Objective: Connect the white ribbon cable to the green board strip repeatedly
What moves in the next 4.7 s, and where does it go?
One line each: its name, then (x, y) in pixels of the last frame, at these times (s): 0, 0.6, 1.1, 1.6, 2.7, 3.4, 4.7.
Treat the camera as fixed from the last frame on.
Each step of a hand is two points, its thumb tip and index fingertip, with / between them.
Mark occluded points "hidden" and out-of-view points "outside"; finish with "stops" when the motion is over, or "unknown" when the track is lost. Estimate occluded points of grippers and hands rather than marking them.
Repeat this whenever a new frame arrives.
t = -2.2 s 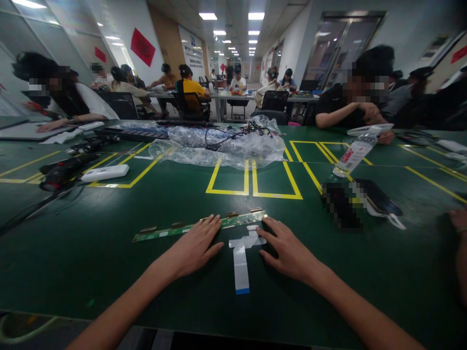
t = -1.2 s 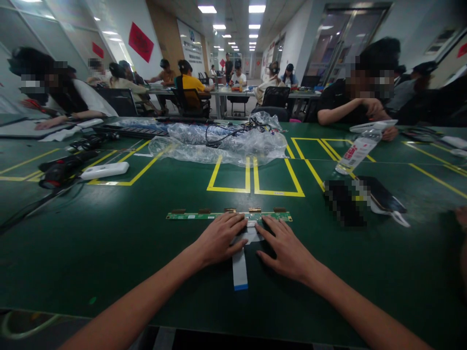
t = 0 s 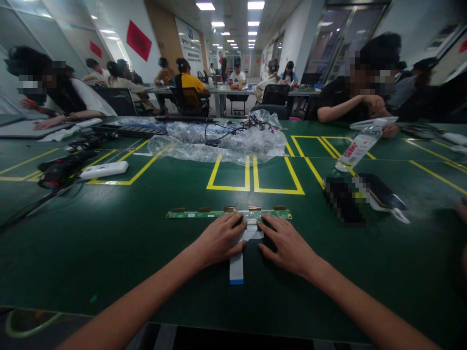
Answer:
long green circuit board strip: (229, 214) (228, 214) (227, 213) (215, 220) (87, 239) stops
white ribbon cable with blue tip: (238, 251) (237, 250) (237, 250) (232, 257) (134, 233) (242, 227) (247, 243)
left hand: (245, 243)/(248, 222) (245, 241)/(248, 222) (242, 234)/(251, 220) (234, 240)/(247, 224) (121, 232)/(109, 224) (223, 231)/(238, 220) (251, 244)/(254, 227)
right hand: (260, 246)/(257, 222) (260, 243)/(256, 222) (262, 244)/(255, 222) (262, 243)/(255, 223) (265, 242)/(259, 223) (266, 238)/(259, 222) (268, 234)/(260, 220)

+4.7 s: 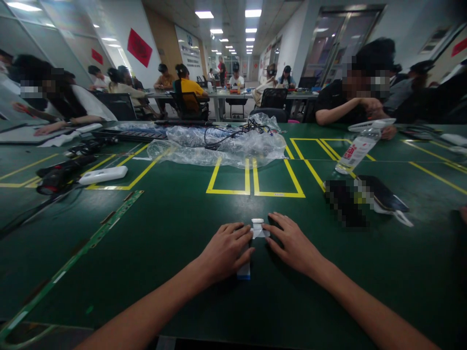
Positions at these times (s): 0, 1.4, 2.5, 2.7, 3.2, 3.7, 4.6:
long green circuit board strip: (88, 246) (101, 250) (234, 217) stops
left hand: (252, 250)/(255, 232) (117, 259)/(125, 248) (247, 247)/(253, 226) stops

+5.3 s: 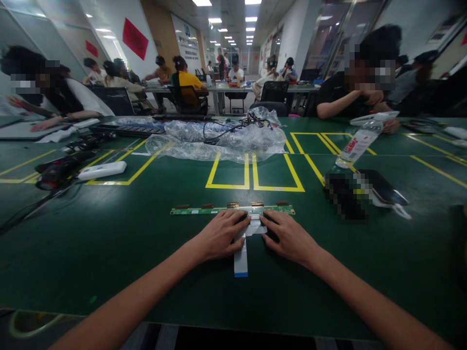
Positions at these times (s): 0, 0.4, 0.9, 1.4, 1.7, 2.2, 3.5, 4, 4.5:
long green circuit board strip: (233, 211) (233, 210) (227, 213) (204, 222) (119, 241) hidden (82, 241) stops
white ribbon cable with blue tip: (242, 245) (242, 244) (240, 250) (225, 254) (153, 247) hidden (238, 225) (240, 225) (249, 237)
left hand: (244, 240)/(252, 219) (246, 237)/(253, 218) (243, 232)/(252, 219) (227, 238)/(234, 222) (149, 238)/(149, 222) unknown

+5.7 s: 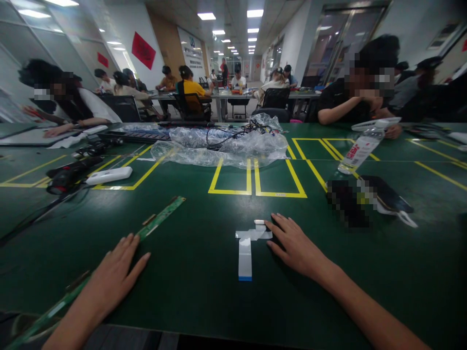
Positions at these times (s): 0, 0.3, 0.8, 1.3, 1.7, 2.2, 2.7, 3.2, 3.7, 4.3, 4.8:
long green circuit board strip: (117, 256) (197, 226) (237, 217) stops
left hand: (151, 258)/(150, 236) (212, 244)/(215, 221) (247, 242)/(252, 223) stops

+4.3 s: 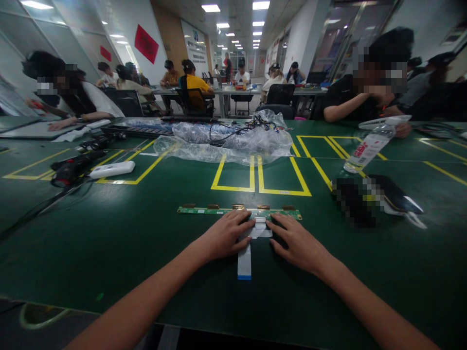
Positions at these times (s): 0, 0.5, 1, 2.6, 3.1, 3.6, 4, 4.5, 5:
long green circuit board strip: (239, 213) (240, 213) (237, 213) hidden (93, 234) stops
white ribbon cable with blue tip: (246, 247) (246, 247) (244, 249) hidden (160, 245) (248, 254) stops
left hand: (250, 240)/(257, 221) (250, 241)/(257, 221) (245, 232)/(250, 222) unknown

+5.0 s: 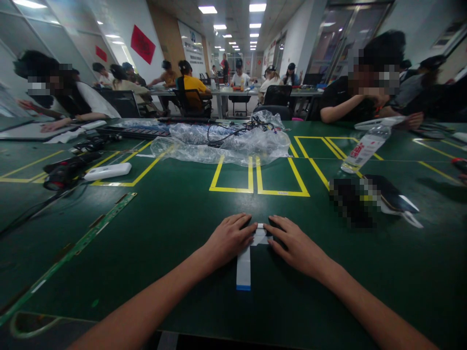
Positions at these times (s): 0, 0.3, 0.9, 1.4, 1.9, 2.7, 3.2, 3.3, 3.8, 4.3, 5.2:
long green circuit board strip: (86, 239) (86, 239) (86, 239) (106, 241) (210, 215) (235, 217) stops
left hand: (250, 238)/(258, 225) (250, 239)/(257, 224) (171, 218)/(167, 208) (149, 234)/(140, 226) (235, 238)/(235, 218) (254, 244)/(259, 226) (250, 240)/(256, 225) (250, 240)/(256, 225) (251, 241)/(256, 225) (252, 240)/(257, 225) (251, 236)/(255, 223)

